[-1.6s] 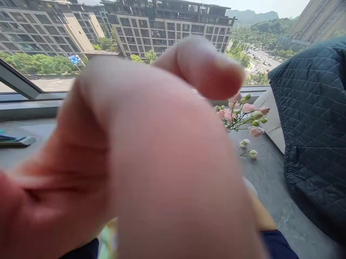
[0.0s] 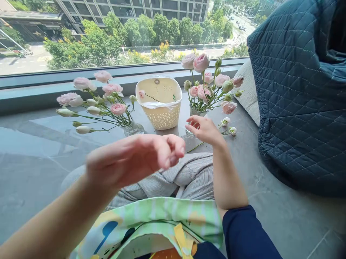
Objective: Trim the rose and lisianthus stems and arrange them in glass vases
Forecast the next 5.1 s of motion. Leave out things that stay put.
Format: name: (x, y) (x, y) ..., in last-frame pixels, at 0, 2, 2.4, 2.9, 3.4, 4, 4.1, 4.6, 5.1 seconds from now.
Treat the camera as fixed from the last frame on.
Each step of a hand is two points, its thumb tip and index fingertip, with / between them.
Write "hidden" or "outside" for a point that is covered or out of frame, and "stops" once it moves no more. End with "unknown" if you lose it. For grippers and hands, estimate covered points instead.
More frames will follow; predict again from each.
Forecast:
pink rose stem with green buds: (204, 83) (237, 91) (288, 73) (309, 127) hidden hidden hidden (95, 78) (96, 68)
left hand: (151, 143)/(171, 161) (202, 107)/(200, 105) (200, 104)/(197, 106) (200, 100)/(196, 104) (202, 111)/(201, 105) (175, 110)/(179, 106) (145, 112)/(159, 108) (145, 117)/(148, 116) (143, 115)/(143, 115)
right hand: (186, 126)/(186, 123) (226, 97)/(221, 99) (229, 98)/(223, 100) (248, 99)/(240, 99) (310, 118)/(292, 116) (192, 109)/(191, 115) (157, 107)/(160, 113) (151, 111)/(152, 114) (162, 130)/(163, 132)

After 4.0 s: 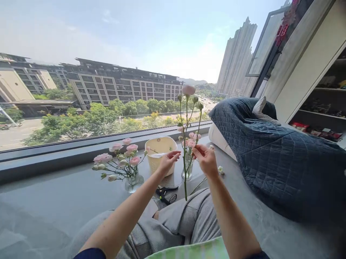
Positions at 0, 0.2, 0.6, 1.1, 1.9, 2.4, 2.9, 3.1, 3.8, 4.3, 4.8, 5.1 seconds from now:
black pruning shears: (165, 195) (165, 195) (165, 195) (165, 195) (164, 192) (170, 162) (164, 149) (163, 148) (162, 147) (162, 146) (163, 147) (162, 165)
pink rose stem with green buds: (187, 133) (166, 142) (156, 143) (153, 139) (146, 122) (147, 115) (156, 110) (156, 109) (154, 111) (156, 113) (155, 110) (151, 110)
left hand: (180, 154)/(181, 152) (167, 156)/(172, 153) (160, 162)/(160, 162) (157, 161)/(155, 162) (153, 139)/(151, 140) (150, 128)/(148, 127) (155, 127)/(152, 126) (156, 127)/(153, 127) (154, 129)/(153, 128) (154, 130)/(154, 129) (152, 126)/(152, 125) (150, 130)/(150, 129)
right hand: (192, 149)/(191, 152) (175, 152)/(174, 155) (163, 158)/(163, 160) (165, 175)/(165, 178) (166, 197)/(170, 187) (170, 167)/(168, 158) (162, 154)/(167, 148) (161, 153)/(166, 147) (160, 152)/(165, 148) (163, 152)/(165, 150) (164, 152)/(166, 149) (163, 172)/(163, 162)

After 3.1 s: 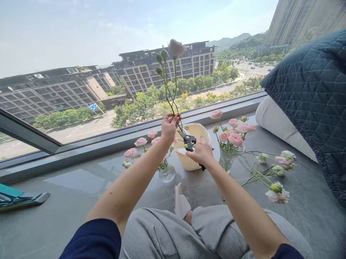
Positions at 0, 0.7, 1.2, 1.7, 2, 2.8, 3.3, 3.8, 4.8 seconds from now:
black pruning shears: (190, 143) (189, 141) (188, 140) (190, 141) (190, 164) (197, 189) stops
pink rose stem with green buds: (171, 88) (169, 91) (174, 95) (172, 90) (165, 92) (168, 147) (179, 158) (189, 164) (208, 163)
left hand: (178, 115)/(174, 116) (177, 118)/(175, 117) (178, 118)/(177, 117) (174, 114)/(174, 112) (172, 119)/(170, 119) (177, 163)/(177, 162) (179, 173)/(178, 172) (181, 180)/(182, 179) (172, 182)/(170, 176)
right hand: (187, 151)/(194, 142) (187, 150)/(192, 143) (190, 149)/(193, 144) (192, 149)/(194, 144) (192, 174)/(192, 161) (195, 196)/(196, 183) (177, 183)/(185, 171) (174, 177)/(177, 171) (179, 170)/(180, 164)

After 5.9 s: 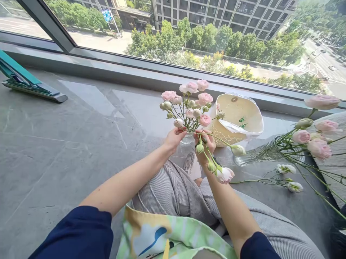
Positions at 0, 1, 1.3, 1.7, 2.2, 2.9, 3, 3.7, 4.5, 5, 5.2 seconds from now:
pink rose stem with green buds: (212, 153) (192, 140) (189, 139) (189, 137) (179, 135) stops
left hand: (189, 131)/(186, 129) (185, 134)/(186, 125) (186, 132)/(187, 125) (188, 131)/(188, 125) (186, 128)/(184, 126) (185, 129)/(183, 128) (185, 129)/(183, 127) (183, 144)/(182, 142) (240, 114)/(249, 119) (260, 128)/(261, 122) (272, 151)/(273, 148)
right hand: (196, 134)/(195, 132) (189, 134)/(187, 129) (189, 134)/(187, 131) (192, 133)/(189, 131) (194, 132)/(192, 130) (194, 135)/(193, 132) (196, 137)/(195, 135) (191, 151)/(192, 149) (255, 123)/(257, 116) (252, 163)/(254, 156) (277, 164)/(284, 163)

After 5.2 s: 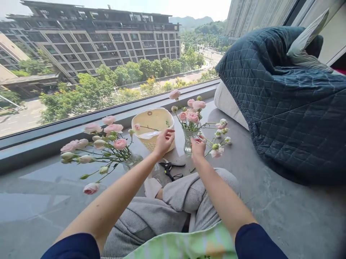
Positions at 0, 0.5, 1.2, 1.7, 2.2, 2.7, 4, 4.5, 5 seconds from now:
black pruning shears: (169, 169) (169, 169) (169, 169) (169, 169) (169, 169) (169, 169) (162, 138) (155, 138) (154, 137)
branched stem with pale pink and white blooms: (212, 137) (215, 132) (245, 129) (185, 116) (149, 114) (139, 116) (134, 113) (135, 113) (136, 115)
left hand: (174, 135)/(175, 132) (192, 127)/(191, 126) (190, 125)/(189, 126) (168, 136)/(172, 132) (152, 136)/(152, 134) (145, 133)/(143, 132) (142, 131)/(141, 128) (143, 132)/(143, 129) (144, 132)/(144, 129)
right hand: (192, 139)/(197, 134) (201, 126)/(204, 123) (223, 126)/(226, 121) (175, 133)/(172, 126) (147, 125)/(150, 118) (164, 157)/(164, 154) (158, 145)/(158, 133) (151, 145)/(151, 136) (152, 144)/(151, 137)

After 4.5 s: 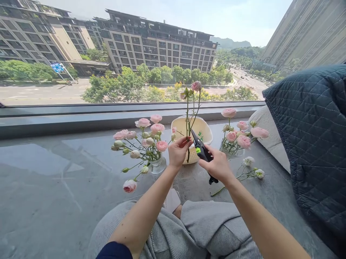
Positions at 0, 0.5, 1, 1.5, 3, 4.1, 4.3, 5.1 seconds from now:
black pruning shears: (203, 153) (202, 151) (202, 154) (209, 158) (207, 152) (199, 139) (205, 144) (194, 178)
branched stem with pale pink and white blooms: (189, 121) (189, 123) (190, 124) (186, 124) (197, 109) (181, 97) (183, 97) (176, 160)
left hand: (193, 142)/(190, 137) (193, 143)/(191, 138) (195, 144)/(193, 141) (192, 141)/(190, 138) (207, 132)/(201, 129) (192, 105)/(187, 104) (195, 108)/(190, 105) (186, 173)/(187, 163)
right hand: (200, 159)/(198, 148) (200, 159)/(198, 149) (198, 159)/(197, 153) (205, 161)/(203, 151) (212, 164)/(213, 146) (205, 147)/(205, 140) (209, 153)/(211, 144) (195, 185)/(196, 175)

